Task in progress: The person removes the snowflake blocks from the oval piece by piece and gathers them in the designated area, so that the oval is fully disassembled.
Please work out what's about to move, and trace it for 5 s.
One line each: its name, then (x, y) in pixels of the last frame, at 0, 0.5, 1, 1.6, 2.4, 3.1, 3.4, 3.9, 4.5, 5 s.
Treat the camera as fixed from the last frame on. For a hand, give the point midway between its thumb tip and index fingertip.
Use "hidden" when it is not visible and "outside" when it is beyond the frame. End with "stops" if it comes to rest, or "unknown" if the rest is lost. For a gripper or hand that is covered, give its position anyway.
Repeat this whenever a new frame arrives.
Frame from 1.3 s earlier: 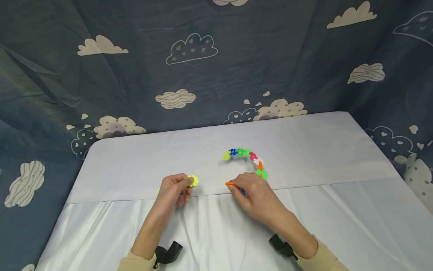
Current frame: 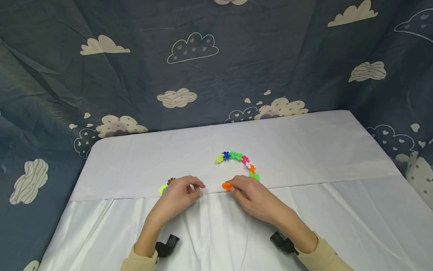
curved chain of colorful snowflake blocks: (239, 157) (237, 161) (232, 161) (232, 167) (235, 168) (233, 170) (232, 170) stops
orange snowflake block: (227, 185) (222, 193) (219, 194) (215, 197) stops
light blue snowflake block: (234, 197) (228, 201) (228, 200) (224, 203) stops
orange snowflake block: (252, 169) (249, 174) (244, 174) (244, 178) (246, 180) stops
left hand: (209, 190) (227, 194) (227, 197) (222, 201) (220, 202) (225, 202) stops
right hand: (235, 191) (229, 197) (226, 202) (226, 205) stops

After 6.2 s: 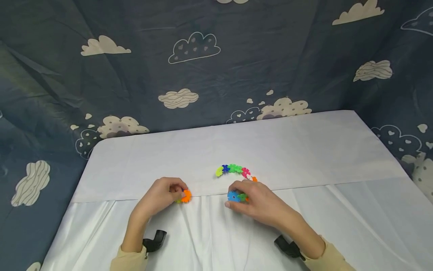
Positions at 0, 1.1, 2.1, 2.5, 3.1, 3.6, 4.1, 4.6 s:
curved chain of colorful snowflake blocks: (239, 170) (243, 168) (240, 172) (260, 168) (253, 169) (253, 169) (250, 171) (245, 173)
light blue snowflake block: (233, 197) (225, 197) (216, 196) (194, 182) (191, 189) (192, 195) stops
green snowflake block: (242, 197) (232, 198) (223, 197) (236, 184) (234, 187) (231, 190) (228, 194) (227, 196)
orange snowflake block: (248, 199) (239, 202) (233, 203) (246, 192) (244, 194) (242, 197) (239, 200) (237, 202)
left hand: (192, 192) (231, 201) (222, 199) (206, 185) (198, 186) (199, 183) (225, 192) (232, 198)
right hand: (233, 199) (229, 201) (229, 201) (244, 191) (242, 193) (238, 195) (234, 198) (231, 201)

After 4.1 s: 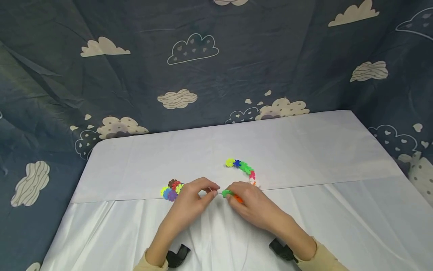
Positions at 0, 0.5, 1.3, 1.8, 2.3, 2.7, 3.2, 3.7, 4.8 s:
green snowflake block: (227, 193) (226, 195) (218, 192) (215, 194) (208, 191) (190, 179) (175, 195) hidden (173, 200)
orange snowflake block: (237, 199) (235, 201) (229, 198) (226, 199) (230, 199) (231, 196) (232, 196) (230, 196) (221, 199)
orange snowflake block: hidden hidden hidden hidden hidden (238, 195) (240, 195) (237, 196) (229, 198)
left hand: (224, 192) (230, 197) (228, 195) (224, 198) (215, 195) (202, 182) (183, 190) (197, 186) (230, 202)

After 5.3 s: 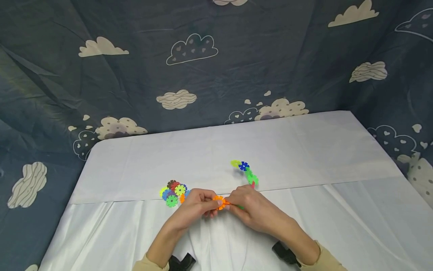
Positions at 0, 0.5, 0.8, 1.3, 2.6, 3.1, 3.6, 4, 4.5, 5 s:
curved chain of colorful snowflake blocks: (253, 180) (254, 179) (251, 178) (247, 181) (244, 187) (245, 187) (248, 185) (251, 183) (255, 183) (254, 186)
orange snowflake block: (219, 202) (203, 192) (181, 197) hidden (180, 198) stops
orange snowflake block: (228, 203) (231, 192) (230, 192) (225, 199) (222, 197) (220, 197) (201, 184) (189, 188) stops
green snowflake block: (241, 207) (244, 199) (241, 202) (235, 206) (229, 203) (230, 205) (231, 201) (232, 199) (230, 198) (226, 202)
left hand: (227, 205) (209, 193) (190, 191) (216, 195) (231, 198) (229, 198) (211, 185) (194, 185) (210, 186) (236, 205)
right hand: (231, 208) (235, 196) (235, 197) (231, 201) (229, 206) (230, 208) (232, 205) (232, 202) (232, 201) (229, 206)

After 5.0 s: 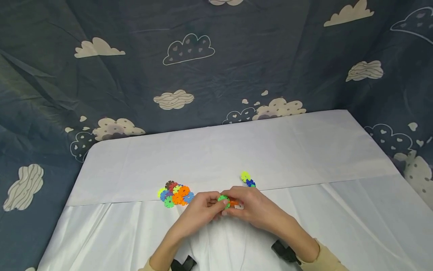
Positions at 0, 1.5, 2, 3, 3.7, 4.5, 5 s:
curved chain of colorful snowflake blocks: (252, 185) (253, 187) (255, 187) (247, 192) (240, 197) (239, 203) (242, 203)
green snowflake block: (224, 202) (219, 202) (211, 192) (192, 195) stops
orange snowflake block: (234, 202) (229, 203) (228, 199) (225, 196) (219, 201) stops
left hand: (234, 205) (228, 205) (217, 194) (207, 189) (229, 207) (229, 211) (228, 206)

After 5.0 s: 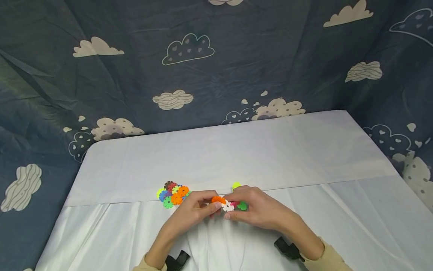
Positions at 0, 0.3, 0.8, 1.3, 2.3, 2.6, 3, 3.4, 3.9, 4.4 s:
curved chain of colorful snowflake blocks: (242, 203) (242, 203) (244, 204) (241, 206) (249, 209) (249, 210) (250, 209) (244, 199) (239, 197) (243, 192)
orange snowflake block: (219, 200) (219, 200) (219, 198) (222, 206) (225, 211) (225, 214) (225, 211) (220, 202) (220, 203) (207, 192)
left hand: (227, 207) (228, 205) (229, 204) (231, 216) (234, 218) (233, 221) (233, 218) (229, 209) (230, 209) (216, 196)
right hand: (228, 211) (228, 211) (229, 209) (230, 215) (236, 223) (236, 224) (235, 221) (229, 210) (230, 209) (232, 202)

